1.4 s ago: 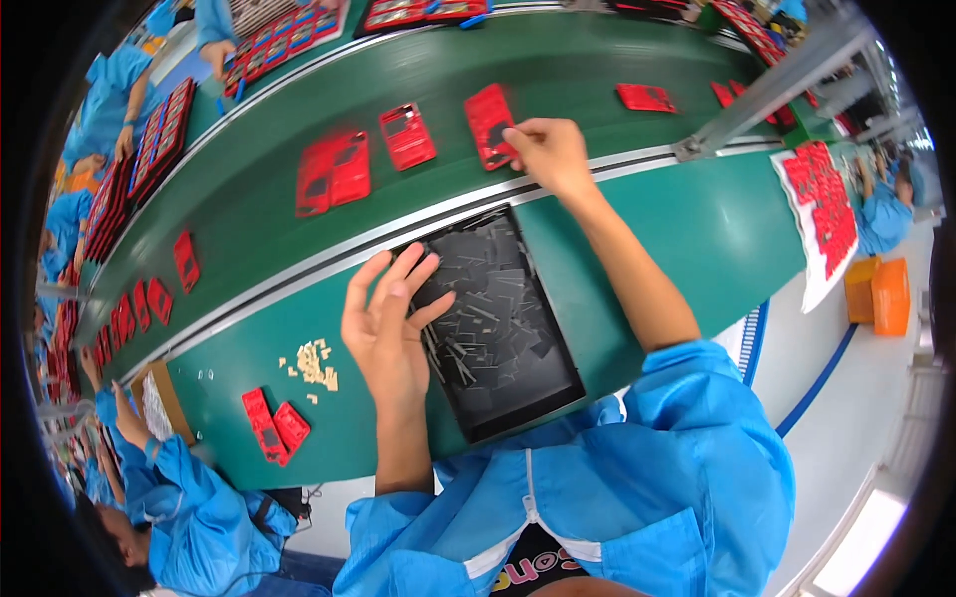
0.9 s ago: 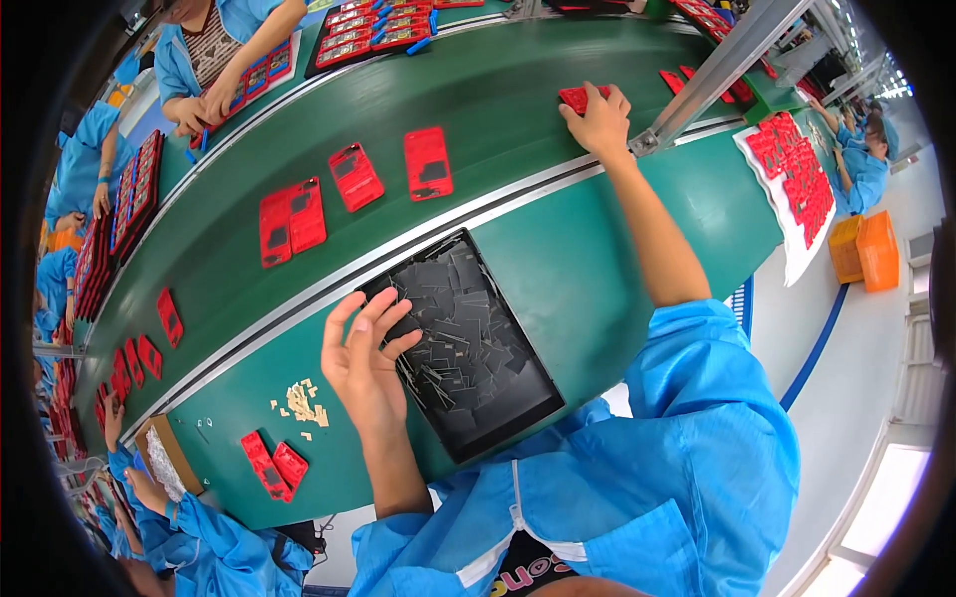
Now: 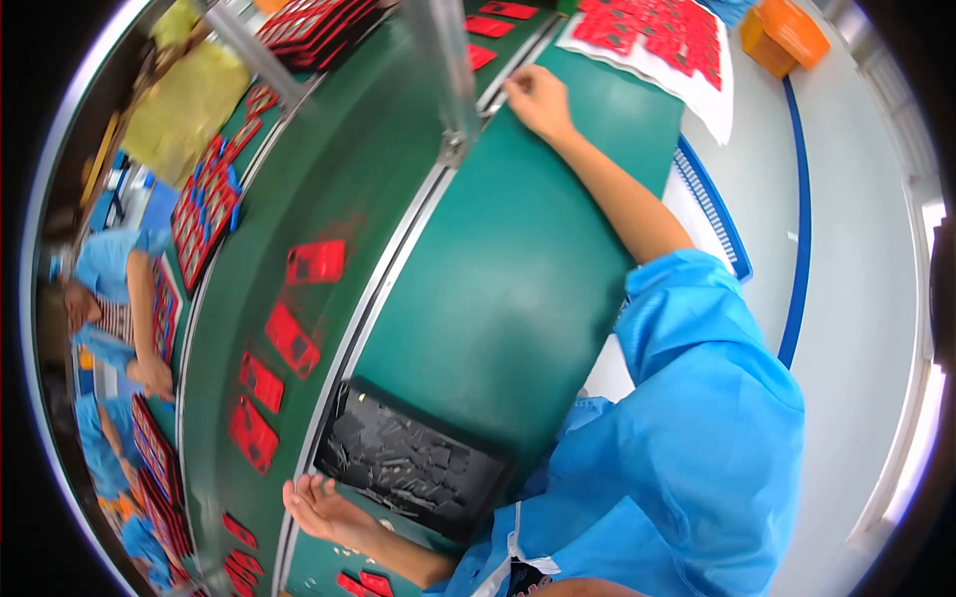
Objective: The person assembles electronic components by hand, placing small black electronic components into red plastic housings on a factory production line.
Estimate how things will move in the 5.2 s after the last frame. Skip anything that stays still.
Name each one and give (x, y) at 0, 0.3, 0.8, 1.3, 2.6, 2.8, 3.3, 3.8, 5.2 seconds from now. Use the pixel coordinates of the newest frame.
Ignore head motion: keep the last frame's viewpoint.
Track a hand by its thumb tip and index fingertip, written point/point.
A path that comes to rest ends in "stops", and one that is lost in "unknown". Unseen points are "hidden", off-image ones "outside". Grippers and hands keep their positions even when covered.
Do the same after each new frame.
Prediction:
red plastic housing: (478, 57) (458, 60) (534, 65) (402, 482) (326, 458) (325, 455) (325, 446) (326, 443) (342, 466)
small flat black component: hidden hidden hidden hidden (376, 413) (384, 417) (369, 416) (369, 422) (382, 450)
left hand: (289, 500)/(286, 479) (287, 490)/(283, 471) (310, 498)/(306, 480) (375, 489)/(374, 472) (324, 484)/(311, 464) (327, 480)/(312, 461) (334, 475)/(310, 460) (340, 476)/(310, 461) (344, 473)/(323, 460)
right hand: (501, 83)/(513, 84) (455, 79)/(482, 58) (568, 112)/(568, 84) (427, 449)/(376, 429) (346, 456)/(333, 455) (351, 453)/(328, 443) (349, 443)/(336, 433) (351, 447)/(342, 439) (365, 463)/(349, 466)

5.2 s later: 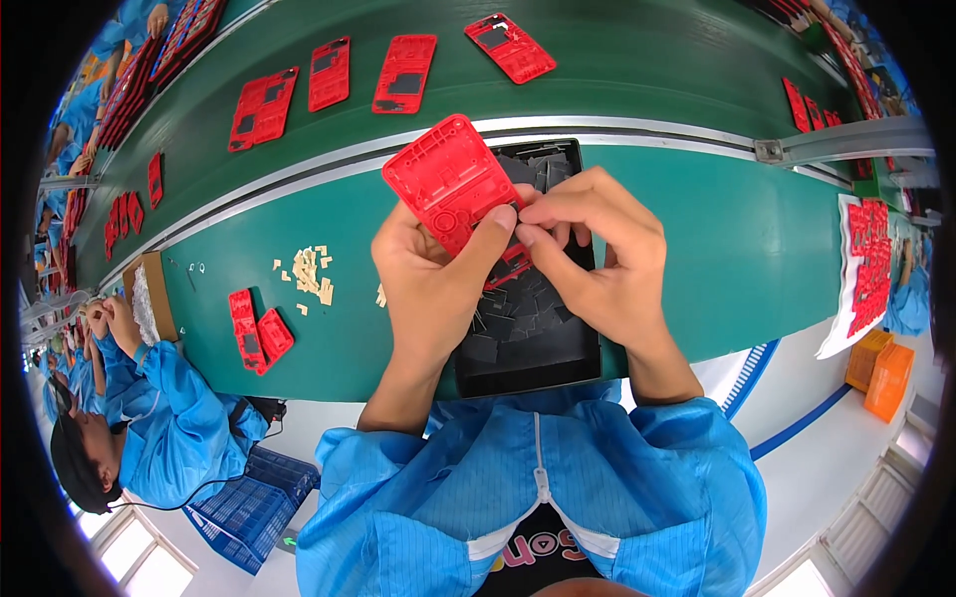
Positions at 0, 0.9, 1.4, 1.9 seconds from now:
red plastic housing: (460, 199) (464, 218) (487, 156) (526, 55)
small flat black component: (508, 231) (521, 246) (522, 180) (533, 62)
left hand: (503, 212)/(490, 172) (511, 237)/(492, 195) (496, 193)/(469, 148) (441, 174)/(435, 147)
right hand: (533, 230)/(534, 214) (531, 256)/(526, 242) (553, 183)/(549, 180) (578, 66)/(576, 70)

